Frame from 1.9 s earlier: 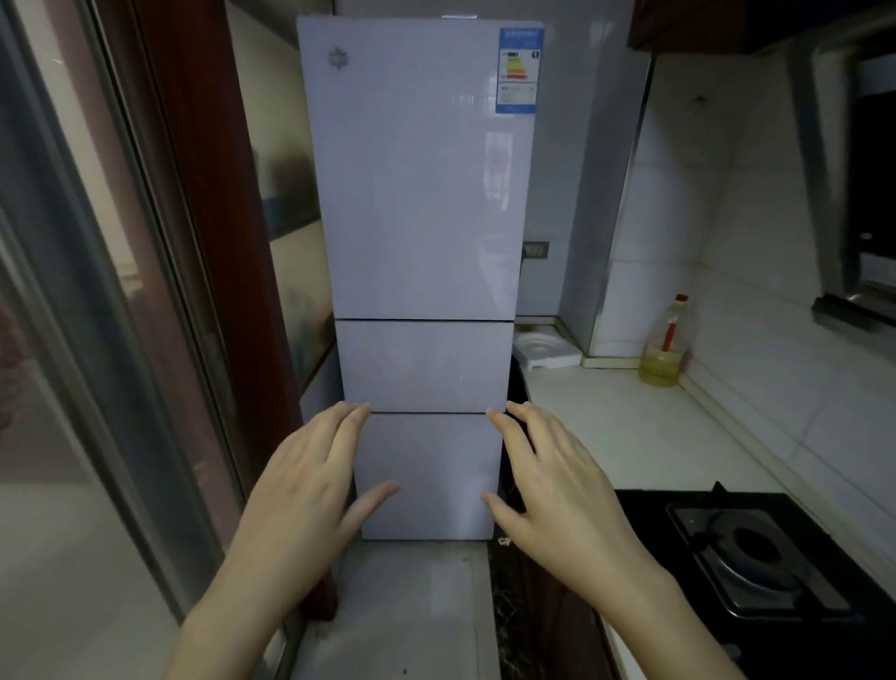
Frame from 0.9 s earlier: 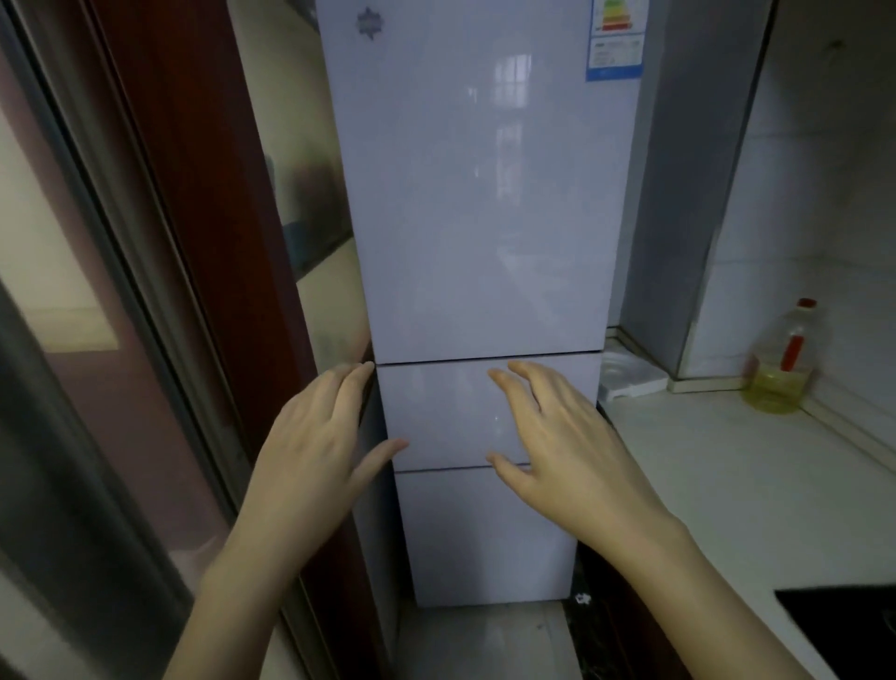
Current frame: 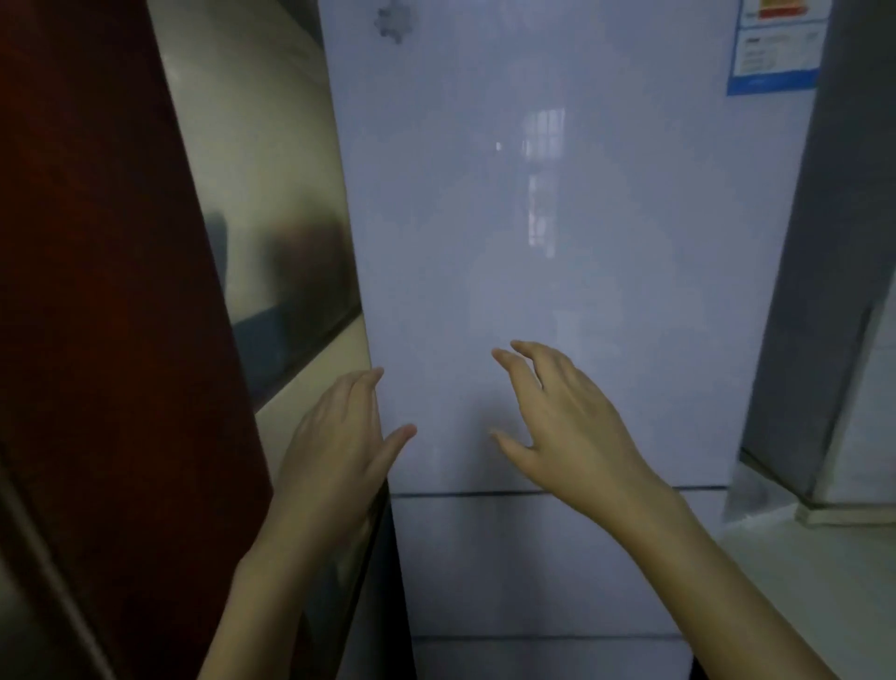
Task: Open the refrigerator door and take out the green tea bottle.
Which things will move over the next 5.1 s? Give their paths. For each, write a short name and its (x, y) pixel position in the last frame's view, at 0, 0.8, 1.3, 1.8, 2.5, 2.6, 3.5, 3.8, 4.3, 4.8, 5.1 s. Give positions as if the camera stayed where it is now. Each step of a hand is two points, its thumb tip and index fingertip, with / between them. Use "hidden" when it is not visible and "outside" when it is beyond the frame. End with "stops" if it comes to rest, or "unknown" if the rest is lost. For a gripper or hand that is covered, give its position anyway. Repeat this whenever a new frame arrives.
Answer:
white upper refrigerator door: (567, 231) (538, 213) (546, 224) (561, 228) (621, 269) (651, 268) (789, 312) (763, 290) stops
left hand: (414, 422)/(381, 360) (382, 332)/(377, 340) (389, 332)/(389, 340) (388, 353)/(375, 386) (341, 473)/(344, 429) (354, 495)/(354, 429) (396, 467)/(374, 401) (412, 423)/(392, 366) (435, 396)/(412, 353) (459, 364)/(436, 331) (490, 355)/(466, 325)
right hand: (495, 432)/(502, 353) (355, 275)/(350, 208) (355, 277)/(354, 231) (342, 281)/(337, 236) (336, 412)/(305, 320) (363, 428)/(341, 341) (448, 469)/(457, 410) (473, 466)/(488, 407) (482, 411)/(501, 359) (531, 387)/(543, 334) (560, 383)/(573, 329)

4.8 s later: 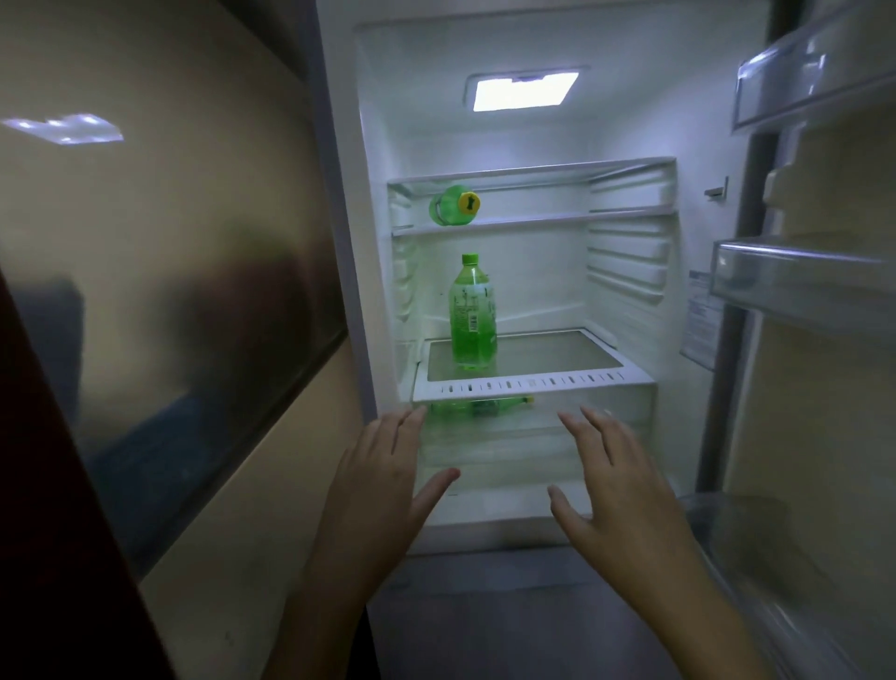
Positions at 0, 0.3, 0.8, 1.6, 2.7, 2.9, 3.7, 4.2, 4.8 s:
left hand: (456, 466)/(424, 411) (496, 447)/(462, 398) (503, 405)/(474, 366) (502, 353)/(480, 326) (496, 328)/(459, 310) (501, 317)/(456, 294) (499, 322)/(462, 317) (497, 302)/(449, 293) (506, 291)/(474, 284)
right hand: (554, 491)/(566, 418) (591, 483)/(604, 409) (546, 415)/(561, 360) (543, 361)/(555, 321) (507, 317)/(520, 291) (479, 299)/(505, 276) (450, 284)/(469, 277) (491, 280)/(498, 287) (525, 329)/(520, 347)

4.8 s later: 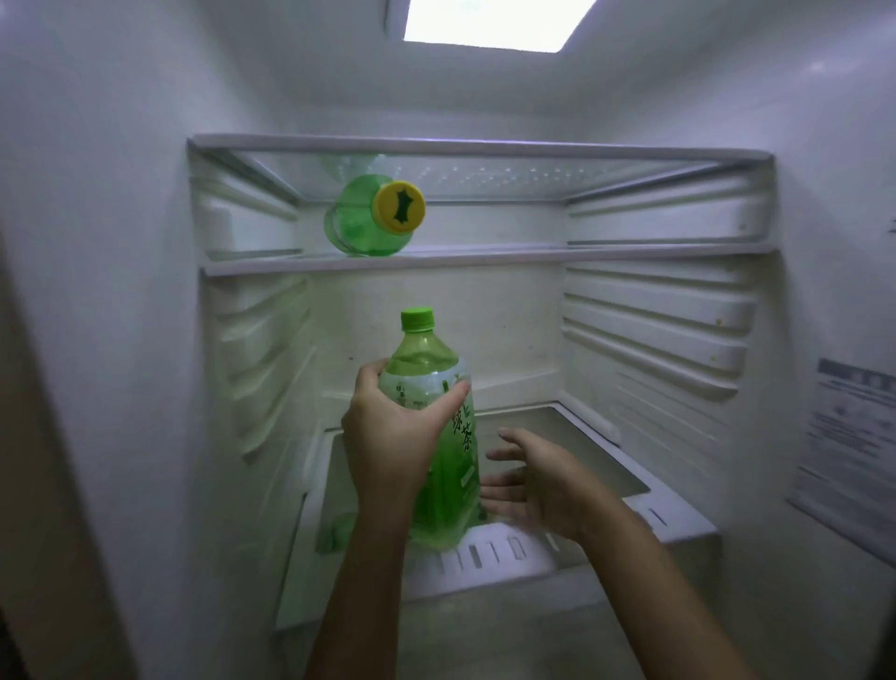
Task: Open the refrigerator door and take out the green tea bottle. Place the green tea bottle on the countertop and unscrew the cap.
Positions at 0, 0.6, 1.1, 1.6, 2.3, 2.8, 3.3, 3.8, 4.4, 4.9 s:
large green tea bottle: (430, 437) (520, 463) (587, 674) hidden hidden hidden hidden hidden hidden hidden
green bottle cap: (417, 320) (520, 300) (630, 445) hidden hidden hidden hidden hidden hidden hidden
left hand: (464, 382)/(404, 363) (576, 403)/(492, 358) (671, 561)/(541, 448) unknown
right hand: (493, 439)/(483, 466) (561, 466)/(525, 499) (591, 568)/(550, 618) outside unknown

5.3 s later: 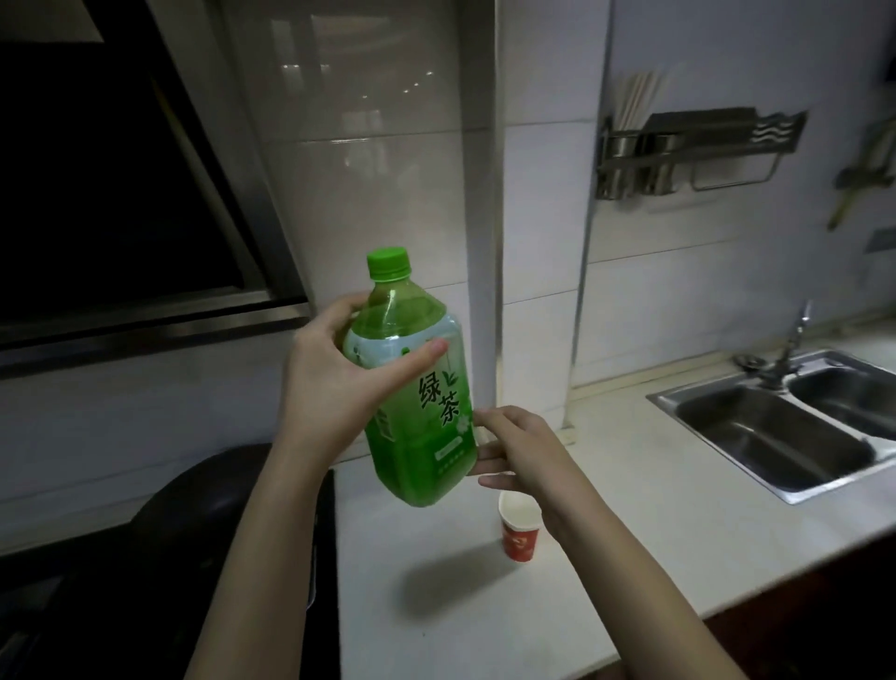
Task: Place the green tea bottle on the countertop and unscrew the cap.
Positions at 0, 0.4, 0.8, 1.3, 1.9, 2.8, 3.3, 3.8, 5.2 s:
large green tea bottle: (412, 387) (428, 378) (504, 365) (608, 343) (616, 393) (610, 479) (610, 482) stops
green bottle cap: (388, 262) (413, 265) (505, 269) (594, 272) (592, 337) (588, 446) (595, 447) (602, 447) (603, 443)
left hand: (441, 345)/(400, 297) (450, 339)/(427, 297) (536, 335)/(504, 294) (639, 322)/(586, 290) (635, 374)/(593, 350) (627, 473)/(590, 450) (628, 478)/(599, 452) (628, 487)/(607, 456) (625, 486)/(606, 461)
right hand: (476, 410)/(468, 424) (495, 407)/(491, 419) (546, 390)/(538, 407) (625, 364)/(611, 378) (614, 407)/(609, 415) (620, 481)/(615, 485) (582, 430)/(605, 445) (596, 448)/(609, 443) (595, 443)/(599, 432)

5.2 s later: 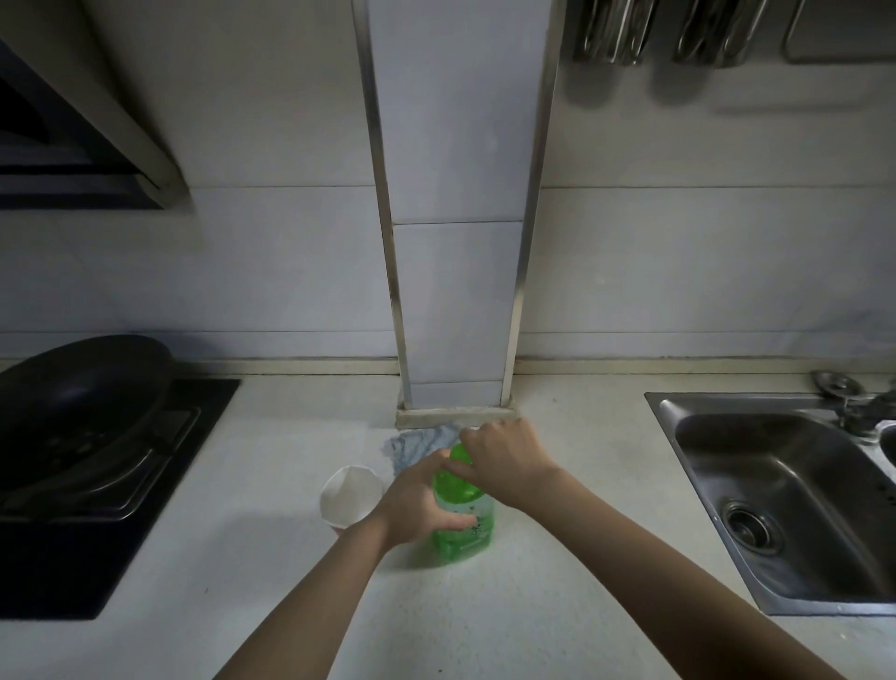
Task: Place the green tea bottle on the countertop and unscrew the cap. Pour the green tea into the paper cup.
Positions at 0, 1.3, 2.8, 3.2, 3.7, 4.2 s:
green bottle cap: (461, 454) (462, 455) (517, 529) (512, 529) (506, 528) (500, 528)
left hand: (476, 517)/(468, 476) (480, 519)/(470, 465) (478, 523)/(470, 465) (478, 522)/(466, 471) (479, 522)/(460, 460) (487, 527)/(454, 481)
right hand: (440, 453)/(470, 436) (464, 467)/(454, 444) (514, 534)/(510, 503) (470, 531)/(474, 474) (471, 532)/(475, 475) (490, 513)/(472, 471)

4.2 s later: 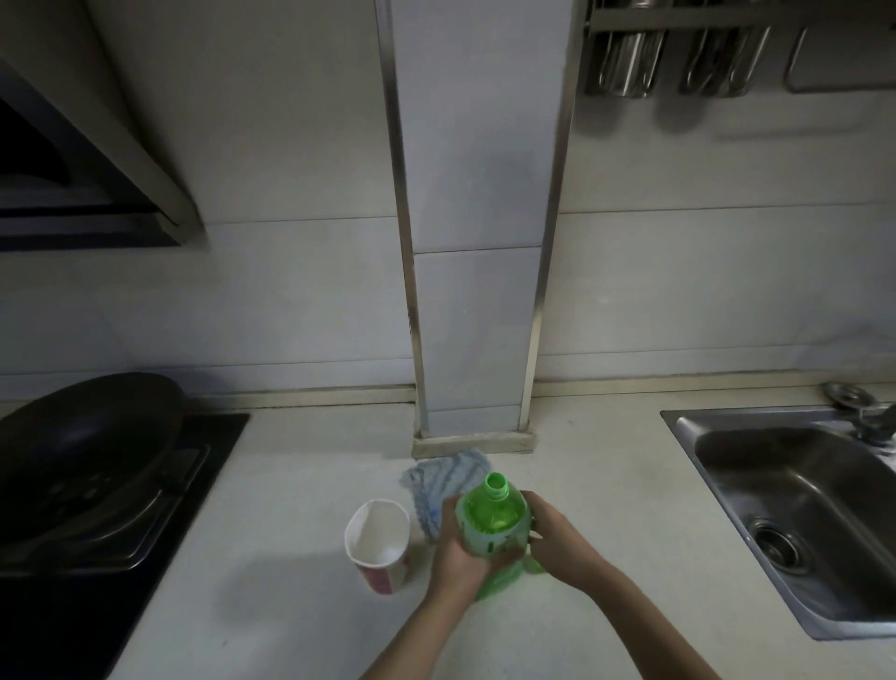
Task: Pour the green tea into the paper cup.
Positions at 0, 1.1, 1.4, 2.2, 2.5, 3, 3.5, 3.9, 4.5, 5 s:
large green tea bottle: (493, 533) (365, 418) (286, 434) (280, 417) (313, 454) (342, 446) (352, 432) (351, 437) (346, 435) (332, 431)
red and white paper cup: (379, 544) (372, 545) (366, 531) (394, 395) (407, 397) (446, 438) (450, 447) (448, 462) (444, 466) (435, 471)
left hand: (520, 561)/(482, 512) (388, 436)/(355, 383) (308, 449)/(280, 401) (305, 445)/(286, 387) (337, 479)/(321, 425) (363, 478)/(356, 426) (374, 459)/(408, 397) (364, 451)/(414, 406) (359, 448)/(408, 402) (346, 445)/(394, 397)
right hand: (523, 546)/(501, 502) (347, 603)/(388, 519) (358, 576)/(384, 509) (372, 435)/(421, 378) (398, 436)/(431, 375) (430, 476)/(461, 418) (440, 486)/(464, 428) (438, 501)/(461, 442) (435, 506)/(456, 448) (423, 509)/(447, 452)

